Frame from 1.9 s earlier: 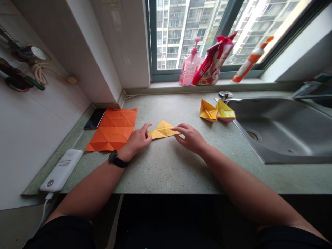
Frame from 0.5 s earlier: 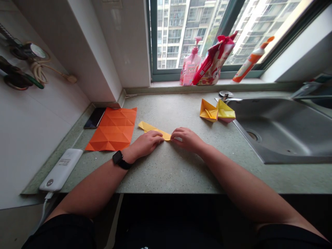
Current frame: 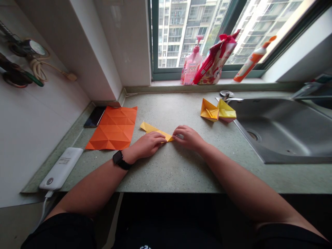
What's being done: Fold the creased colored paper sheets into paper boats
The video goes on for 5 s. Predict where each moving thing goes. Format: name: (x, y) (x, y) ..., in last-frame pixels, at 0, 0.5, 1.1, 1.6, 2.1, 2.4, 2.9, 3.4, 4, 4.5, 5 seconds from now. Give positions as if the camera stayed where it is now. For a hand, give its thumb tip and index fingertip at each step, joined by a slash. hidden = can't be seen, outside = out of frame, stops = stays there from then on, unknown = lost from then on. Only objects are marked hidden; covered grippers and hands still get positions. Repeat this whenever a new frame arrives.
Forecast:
yellow folded paper sheet: (158, 132) (157, 132) (157, 132) (158, 132) (165, 137) (172, 136) (171, 129) stops
left hand: (162, 144)/(169, 144) (165, 147)/(171, 145) (165, 148)/(170, 144) (165, 148)/(169, 145) (163, 144)/(166, 136) (160, 146)/(159, 141) (160, 143)/(161, 142) (159, 141)/(158, 142) (160, 139)/(158, 142) (159, 137)/(158, 139) (158, 137)/(161, 135)
right hand: (173, 137)/(172, 139) (172, 137)/(172, 138) (170, 139)/(170, 129) (181, 133)/(177, 128) (176, 137)/(173, 137) (182, 130)/(179, 132) (170, 139)/(166, 139) (170, 139)/(166, 139) (170, 142)/(166, 141) (170, 147)/(163, 142) (169, 148)/(163, 143)

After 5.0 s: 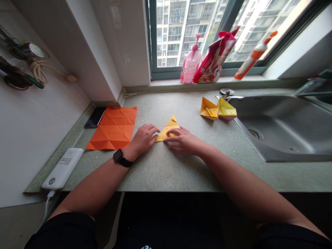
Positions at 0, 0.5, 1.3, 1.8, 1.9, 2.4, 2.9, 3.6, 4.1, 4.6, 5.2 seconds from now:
yellow folded paper sheet: (170, 129) (172, 127) (172, 127) (172, 134) (172, 134) (171, 135) (170, 131) (167, 129) (158, 127) (161, 130) (161, 131)
left hand: (157, 136)/(160, 135) (162, 145)/(165, 141) (159, 140)/(161, 139) (157, 137)/(158, 138) (156, 136)/(157, 138) (156, 137)/(155, 137) (158, 138)/(157, 138) (160, 145)/(159, 144) (164, 144)/(167, 139) (156, 136)/(156, 135) (156, 136)/(156, 136)
right hand: (169, 147)/(163, 142) (171, 145)/(164, 140) (171, 145)/(164, 140) (175, 134)/(170, 131) (180, 128)/(175, 125) (182, 129)/(179, 127) (173, 135)/(171, 134) (174, 132)/(171, 133) (169, 141)/(167, 139) (174, 134)/(168, 131) (173, 136)/(170, 129)

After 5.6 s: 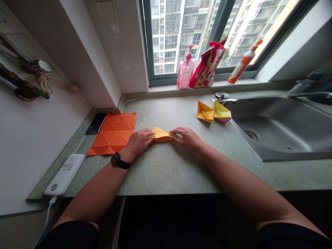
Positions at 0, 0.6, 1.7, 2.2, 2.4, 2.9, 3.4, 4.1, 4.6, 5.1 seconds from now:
yellow folded paper sheet: (161, 135) (162, 135) (165, 133) (166, 133) (166, 133) (164, 136) (164, 138) (164, 141) stops
left hand: (155, 138)/(155, 137) (153, 138)/(156, 136) (155, 134)/(158, 127) (155, 135)/(157, 129) (154, 132)/(158, 131) (155, 137)/(158, 134) (160, 139)/(162, 139) (165, 148)/(165, 135) (166, 148)/(164, 133) (167, 148)/(163, 133)
right hand: (172, 138)/(168, 136) (170, 133)/(168, 131) (172, 132)/(168, 126) (178, 131)/(170, 126) (177, 127)/(171, 127) (172, 136)/(168, 134) (168, 138)/(168, 140) (167, 148)/(162, 137) (165, 148)/(161, 133) (165, 148)/(161, 133)

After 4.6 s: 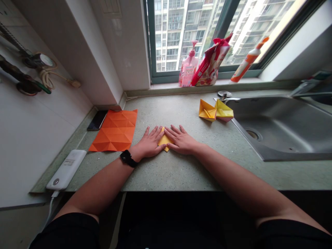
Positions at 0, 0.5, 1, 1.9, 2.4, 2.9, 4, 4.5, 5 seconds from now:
left hand: (167, 145)/(165, 131) (168, 146)/(164, 131) (167, 146)/(164, 131) (162, 144)/(163, 144) (158, 141)/(161, 142) (159, 140)/(162, 141) (162, 139)/(162, 138) (165, 140)/(166, 140) (164, 139)/(166, 139)
right hand: (166, 146)/(162, 131) (166, 145)/(162, 130) (166, 145)/(166, 129) (169, 145)/(164, 130) (170, 139)/(165, 140) (172, 140)/(170, 143) (171, 136)/(167, 133) (167, 139)/(167, 137) (166, 140)/(166, 135)

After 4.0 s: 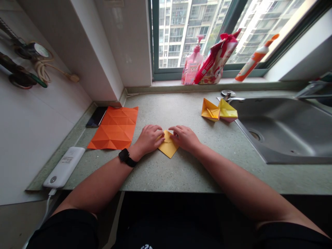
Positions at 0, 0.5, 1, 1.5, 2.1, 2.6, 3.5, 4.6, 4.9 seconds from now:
left hand: (163, 138)/(163, 137) (166, 139)/(167, 139) (165, 139)/(167, 138) (166, 139)/(166, 136) (165, 140)/(167, 134) (166, 139)/(165, 129) (150, 137)/(152, 125) (160, 138)/(164, 133) (160, 139)/(162, 132)
right hand: (172, 135)/(168, 132) (168, 138)/(168, 136) (167, 139)/(167, 134) (168, 139)/(167, 132) (180, 131)/(177, 126) (168, 141)/(163, 142) (167, 141)/(163, 141) (178, 142)/(176, 128) (176, 141)/(174, 135)

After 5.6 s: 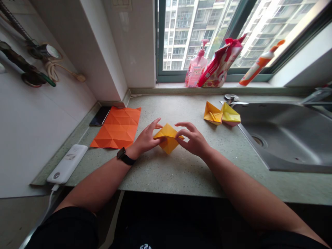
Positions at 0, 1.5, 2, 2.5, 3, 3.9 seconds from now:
yellow folded paper sheet: (169, 138) (174, 135) (169, 131) (168, 131) (168, 135) (167, 138)
left hand: (166, 139)/(161, 119) (164, 133)/(160, 134) (160, 133)/(160, 134) (157, 134)/(160, 136) (159, 140)/(164, 135) (163, 141)/(164, 143)
right hand: (176, 138)/(176, 140) (173, 137)/(173, 136) (179, 132)/(176, 133) (180, 132)/(174, 132) (176, 141)/(170, 137) (175, 143)/(175, 146)

